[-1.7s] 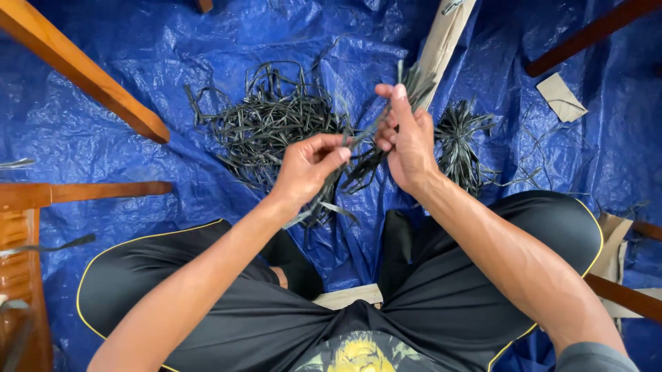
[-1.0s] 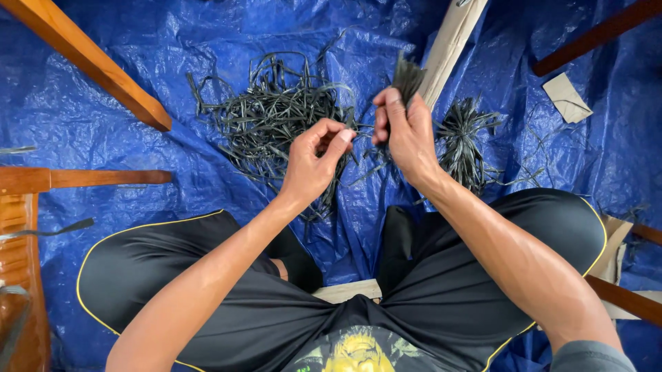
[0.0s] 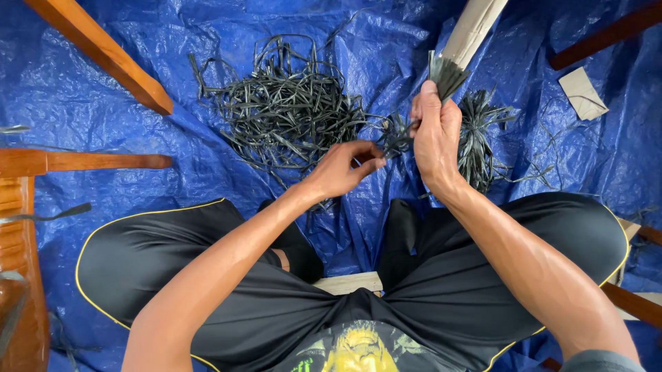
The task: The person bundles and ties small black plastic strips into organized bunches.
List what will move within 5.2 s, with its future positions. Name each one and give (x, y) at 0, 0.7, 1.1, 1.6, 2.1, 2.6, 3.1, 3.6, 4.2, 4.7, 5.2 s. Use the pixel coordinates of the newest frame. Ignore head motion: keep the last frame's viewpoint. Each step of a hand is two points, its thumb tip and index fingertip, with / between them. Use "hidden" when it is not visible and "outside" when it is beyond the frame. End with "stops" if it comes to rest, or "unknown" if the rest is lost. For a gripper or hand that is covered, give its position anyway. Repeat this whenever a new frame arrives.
bundle of black plastic strips: (432, 103) (496, 126) (475, 115) (394, 114) (431, 99) (458, 94) (414, 101) (449, 87) (405, 98) (393, 95) (489, 89)
left hand: (380, 161)/(377, 162) (365, 137)/(370, 130) (353, 92)/(355, 88) (349, 106)/(337, 75) (359, 124)/(365, 114) (310, 85)/(322, 86) (325, 89)/(340, 98) (330, 95)/(346, 104) (289, 61)/(310, 71) (367, 47)/(389, 47) (403, 146)/(406, 133)
right hand: (432, 84)/(422, 113) (487, 109)/(468, 136) (457, 101)/(454, 121) (366, 107)/(367, 100) (418, 81)/(396, 97) (475, 65)/(436, 93) (396, 77)/(383, 79) (446, 61)/(419, 87) (388, 79)/(373, 95) (364, 98)/(364, 98) (509, 45)/(484, 84)

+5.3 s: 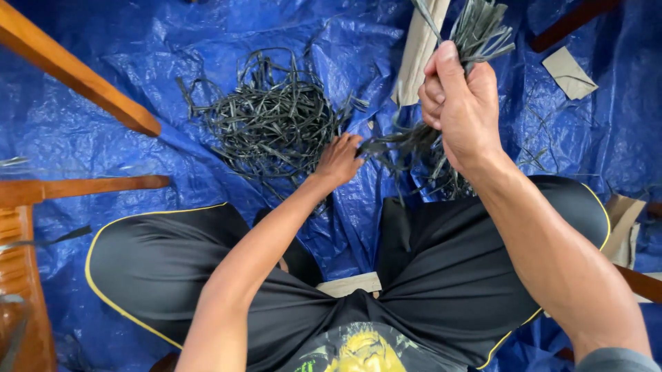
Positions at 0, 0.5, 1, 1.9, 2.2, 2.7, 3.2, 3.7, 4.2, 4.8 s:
bundle of black plastic strips: (455, 85) (469, 86) (371, 89) (408, 83) (416, 76) (388, 95) (357, 101) (346, 100) (377, 87) (356, 96)
small tuft of black plastic strips: hidden hidden hidden (338, 118) (339, 115) (303, 106) (318, 119) (312, 110) (314, 120) (319, 116)
left hand: (364, 157)/(364, 140) (363, 143)/(364, 138) (344, 111)/(346, 101) (340, 134)/(344, 126) (339, 116)/(338, 109) (303, 97)/(293, 72) (327, 122)/(337, 120) (315, 109)/(328, 101) (313, 108)/(328, 104) (324, 119)/(334, 121)
right hand: (449, 45)/(433, 77) (440, 66)/(449, 99) (354, 82)/(352, 105) (396, 81)/(393, 90) (397, 64)/(391, 87) (371, 70)/(359, 86) (330, 98)/(337, 106) (320, 109)/(326, 103) (357, 80)/(357, 93) (332, 94)/(331, 106)

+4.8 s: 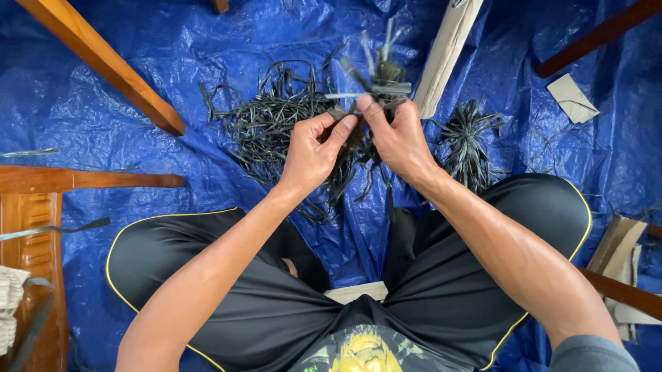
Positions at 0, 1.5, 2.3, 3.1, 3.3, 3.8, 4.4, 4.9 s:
bundle of black plastic strips: (383, 103) (413, 105) (455, 91) (409, 91) (398, 97) (411, 94) (414, 97) (380, 138)
left hand: (352, 121)/(360, 125) (405, 164)/(403, 154) (336, 163)/(335, 149) (359, 86)/(359, 81) (366, 87)/(367, 81) (327, 130)/(325, 129) (331, 88)/(334, 84) (341, 117)/(350, 110)
right hand: (362, 99)/(358, 111) (403, 75)/(398, 108) (438, 69)/(430, 97) (380, 86)/(381, 80) (367, 97)/(372, 94) (393, 82)/(398, 86) (411, 68)/(400, 89) (380, 98)/(356, 116)

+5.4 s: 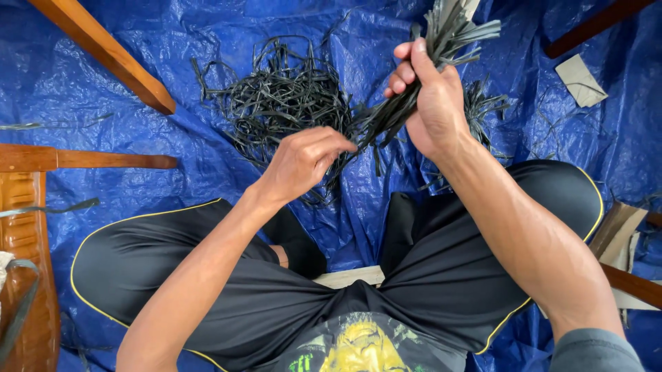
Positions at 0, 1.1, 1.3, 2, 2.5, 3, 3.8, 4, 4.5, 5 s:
bundle of black plastic strips: (419, 85) (428, 67) (422, 71) (416, 71) (415, 81) (377, 112) (419, 79) (432, 69) (467, 68) (435, 70)
thin black plastic strip: hidden hidden hidden (300, 83) (285, 79) (294, 87) (319, 88) (317, 81) (277, 78) (245, 72)
left hand: (338, 151)/(349, 147) (311, 166)/(316, 164) (275, 138)/(276, 131) (302, 82)/(300, 71) (277, 77)/(282, 61) (286, 81)/(282, 70) (295, 89)/(300, 82) (287, 84)/(289, 76) (260, 70)/(264, 65) (251, 65)/(256, 68)
right hand: (419, 40)/(402, 56) (424, 30)/(412, 52) (416, 42)/(406, 64) (399, 47)/(392, 70) (389, 48)/(402, 71) (354, 89)/(349, 115) (410, 43)/(403, 70) (424, 44)/(419, 75) (507, 19)/(469, 50) (436, 24)/(427, 51)

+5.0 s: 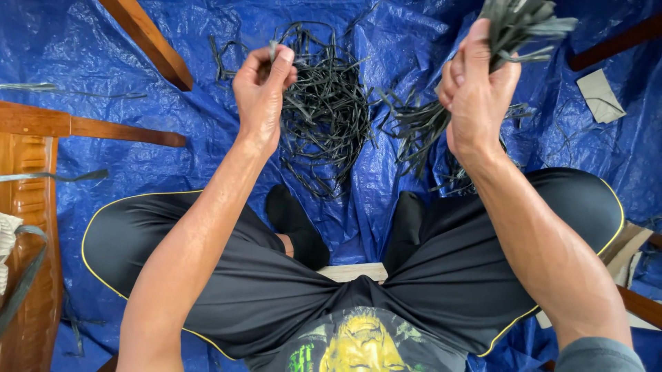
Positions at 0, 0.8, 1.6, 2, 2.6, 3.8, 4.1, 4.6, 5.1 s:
bundle of black plastic strips: (474, 74) (469, 77) (447, 75) (453, 69) (463, 69) (429, 86) (449, 80) (462, 66) (382, 126)
thin black plastic strip: (275, 57) (309, 127) hidden hidden hidden hidden hidden hidden hidden
few long black plastic strips: hidden hidden hidden hidden (281, 72) (345, 138) (332, 127) (283, 87) (339, 122)
left hand: (283, 50)/(286, 54) (305, 109)/(333, 109) (254, 187)/(251, 205) (339, 179)/(307, 177) (297, 89)/(297, 87) (330, 147)/(325, 140) (329, 140)/(318, 137) (297, 94)/(303, 111) (338, 134)/(330, 134)
right hand: (483, 28)/(467, 55) (466, 34)/(458, 63) (440, 34)/(440, 59) (441, 32)/(442, 60) (448, 32)/(447, 59) (444, 38)/(415, 43) (466, 24)/(442, 39) (457, 32)/(439, 51) (373, 85)/(344, 103)

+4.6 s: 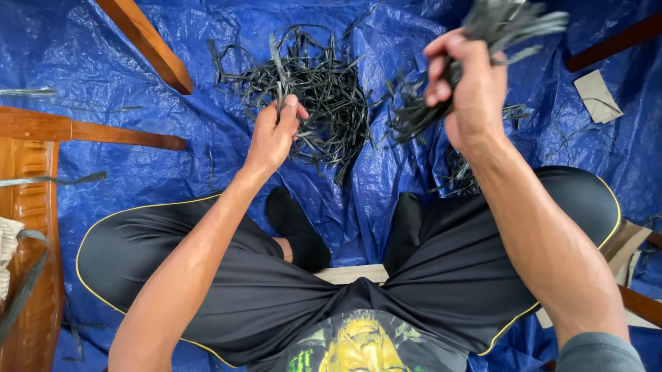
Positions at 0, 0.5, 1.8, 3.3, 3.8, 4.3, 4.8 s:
bundle of black plastic strips: (460, 70) (381, 131) (464, 75) (368, 100) (401, 84) (455, 89) (492, 93)
few long black plastic strips: (281, 93) (338, 128) (328, 137) (333, 96) hidden hidden hidden
left hand: (295, 100)/(301, 116) (337, 140)/(329, 140) (317, 146)/(315, 145) (342, 95)/(351, 57) (394, 126)/(392, 72) (377, 154)/(376, 141) (315, 143)/(310, 142)
right hand: (455, 37)/(437, 55) (371, 90)/(343, 108) (480, 15)/(460, 33) (355, 91)/(355, 89) (382, 84)/(385, 102) (465, 37)/(448, 75) (494, 44)/(479, 82)

